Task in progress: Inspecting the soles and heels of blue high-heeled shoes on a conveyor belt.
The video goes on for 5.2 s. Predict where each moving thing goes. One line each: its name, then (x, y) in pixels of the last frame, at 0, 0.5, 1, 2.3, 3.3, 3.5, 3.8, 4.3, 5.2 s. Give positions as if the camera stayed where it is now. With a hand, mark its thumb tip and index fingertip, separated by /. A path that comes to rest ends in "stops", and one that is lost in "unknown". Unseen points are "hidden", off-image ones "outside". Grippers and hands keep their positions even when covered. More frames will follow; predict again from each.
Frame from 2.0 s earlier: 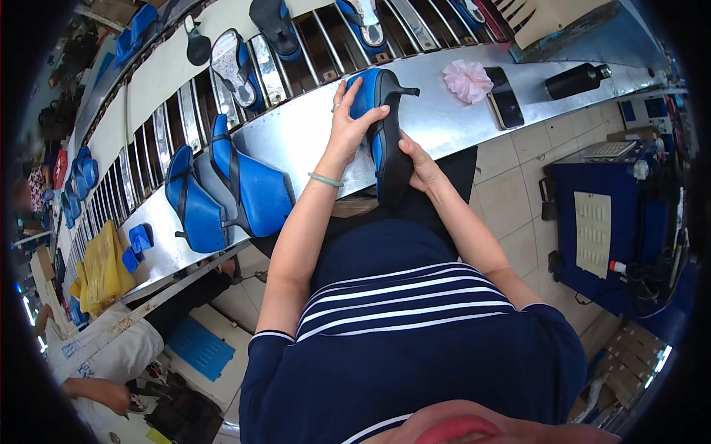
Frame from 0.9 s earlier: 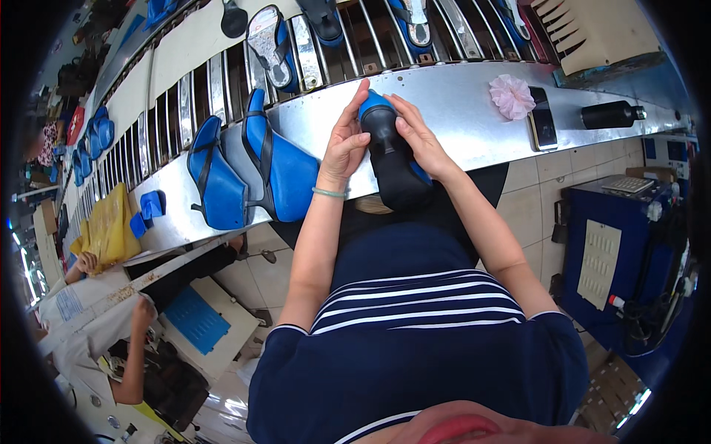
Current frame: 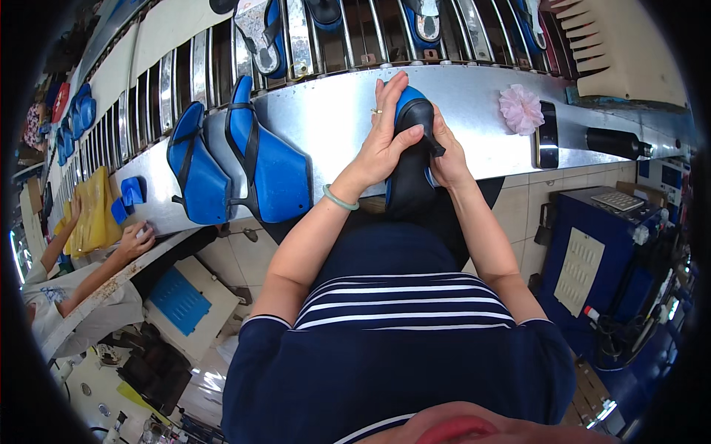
black heeled sandal on blue last: (412, 150) (416, 148) (392, 156) (84, 211) (43, 314) stops
black heeled sandal on blue last: (198, 170) (198, 170) (198, 170) (198, 170) (198, 170) (198, 170) (198, 170) (198, 170) (168, 186)
left hand: (423, 131)/(406, 78) (435, 126)/(423, 88) (406, 123)/(394, 83) (99, 236)/(99, 223) (125, 399)/(128, 382) outside unknown
right hand: (439, 113)/(414, 96) (449, 113)/(423, 97) (468, 143)/(428, 121) (349, 102)/(357, 107) (340, 112)/(346, 113) (342, 111)/(347, 111) (340, 109)/(344, 110) (347, 112)/(348, 113) (313, 164)/(307, 152)

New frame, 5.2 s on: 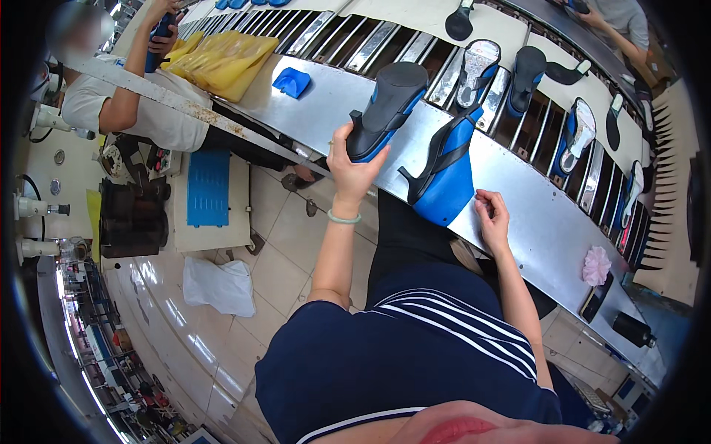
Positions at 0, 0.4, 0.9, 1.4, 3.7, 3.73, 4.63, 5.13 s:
black heeled sandal on blue last: (386, 111) (492, 130) (542, 174) (534, 177) (527, 220) (527, 222) (529, 231) (541, 221)
left hand: (386, 147)/(353, 124) (459, 178)/(455, 154) (504, 205)/(497, 181) (506, 208)/(496, 188) (533, 187)/(571, 157) (535, 188)/(571, 154) (531, 185)/(558, 150) (541, 176)/(560, 130)
right hand: (476, 201)/(477, 190) (535, 132)/(502, 111) (577, 179)/(561, 137) (577, 186)/(560, 141) (495, 281)/(510, 254) (493, 281)/(509, 254) (510, 288)/(548, 248) (518, 286)/(555, 244)

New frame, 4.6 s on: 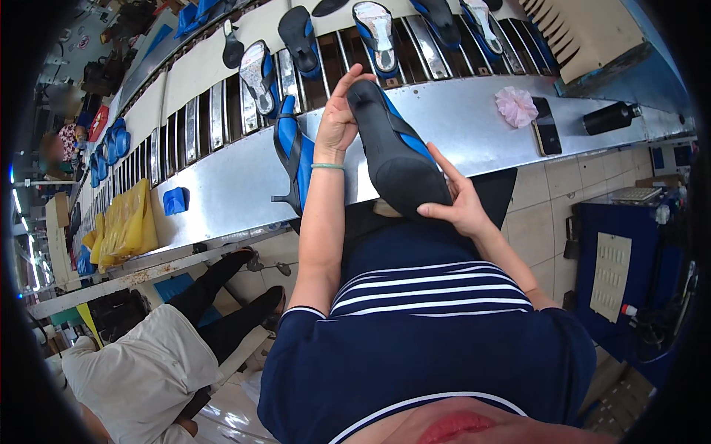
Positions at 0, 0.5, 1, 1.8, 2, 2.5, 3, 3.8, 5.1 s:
black heeled sandal on blue last: (396, 150) (391, 133) (381, 129) (362, 127) (376, 134) (418, 125) (427, 120) (372, 123) (256, 189)
left hand: (364, 115)/(360, 65) (353, 103)/(340, 51) (343, 102)/(333, 49) (296, 84)/(293, 67) (337, 90)/(330, 52) (362, 111)/(367, 77) (409, 147)/(375, 94) (380, 150)/(389, 122) (237, 201)/(265, 186)
right hand: (420, 211)/(429, 144) (426, 202)/(429, 136) (419, 205)/(424, 140) (401, 204)/(401, 155) (410, 202)/(413, 139) (473, 136)/(442, 135) (496, 90)/(444, 100) (435, 95)/(393, 97) (305, 182)/(310, 144)

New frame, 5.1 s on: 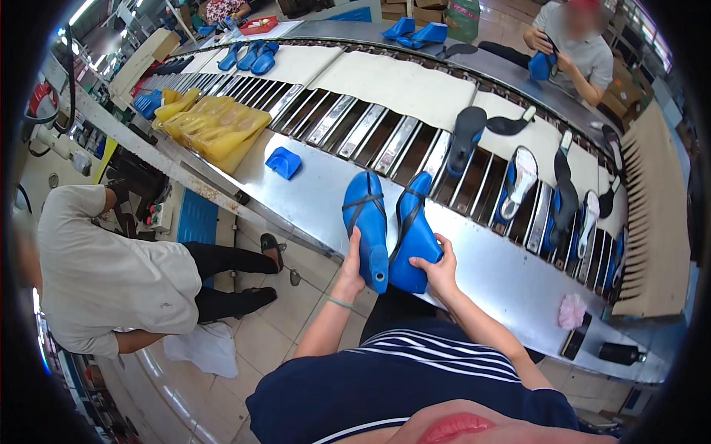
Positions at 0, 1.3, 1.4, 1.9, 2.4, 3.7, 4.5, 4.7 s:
black heeled sandal on blue last: hidden hidden hidden hidden hidden (198, 81) (231, 72) (295, 76)
black heeled sandal on blue last: (368, 228) (391, 73) (389, 75) (395, 73) stops
black heeled sandal on blue last: (414, 239) (418, 62) stops
left hand: (354, 227)/(374, 230) (413, 62)/(384, 66) (414, 63)/(385, 62) (456, 83)/(454, 67) (514, 173)/(511, 149) (268, 79)/(217, 78) (241, 73)/(233, 49) (300, 73)/(283, 43)
right hand: (412, 259)/(435, 234) (435, 27)/(430, 23) (451, 13)/(445, 9) (492, 96)/(497, 71) (509, 148)/(506, 130) (486, 255)/(481, 251) (478, 251)/(476, 241) (446, 225)/(464, 185)

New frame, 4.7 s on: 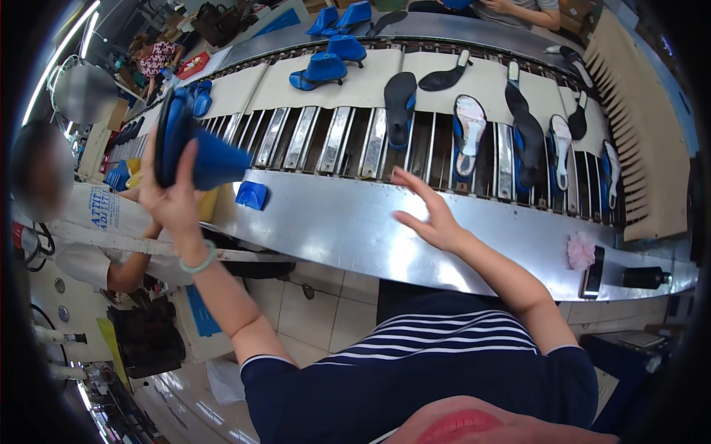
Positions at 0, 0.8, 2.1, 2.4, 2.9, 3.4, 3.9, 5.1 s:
black heeled sandal on blue last: (194, 147) (514, 251) (500, 242) (496, 240) (501, 243) (493, 237) (486, 226) (477, 236)
left hand: (194, 145)/(168, 129) (475, 273)/(480, 225) (483, 284)/(459, 226) (483, 282)/(453, 223) (335, 170)/(294, 170) (310, 129)/(275, 134) (431, 228)/(436, 211) (441, 248)/(434, 218)
right hand: (398, 219)/(402, 172) (521, 248)/(524, 220) (543, 226)/(498, 193) (542, 222)/(494, 189) (542, 223)/(491, 203) (537, 216)/(484, 200) (522, 197)/(476, 184) (507, 191)/(445, 193)

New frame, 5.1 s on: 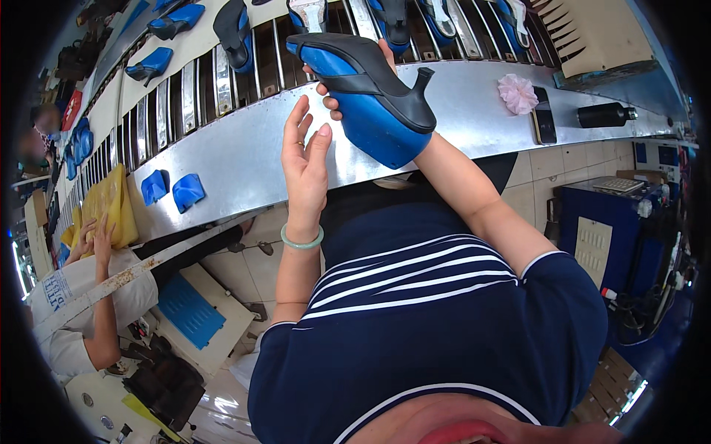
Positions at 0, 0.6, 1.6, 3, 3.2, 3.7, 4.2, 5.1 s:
black heeled sandal on blue last: (367, 98) (372, 94) (341, 83) (192, 48) (152, 67) (155, 77) (156, 40) outside
left hand: (326, 127)/(308, 99) (371, 146)/(353, 105) (345, 142)/(324, 110) (221, 38)/(192, 41) (181, 55)/(149, 68) (168, 70)/(154, 72) (175, 29)/(152, 51) outside
right hand: (388, 38)/(311, 70) (393, 42)/(350, 55) (378, 60)/(347, 49) (283, 35)/(278, 27) (334, 90)/(334, 93) (358, 106)/(353, 109) (356, 107)/(353, 110) unknown

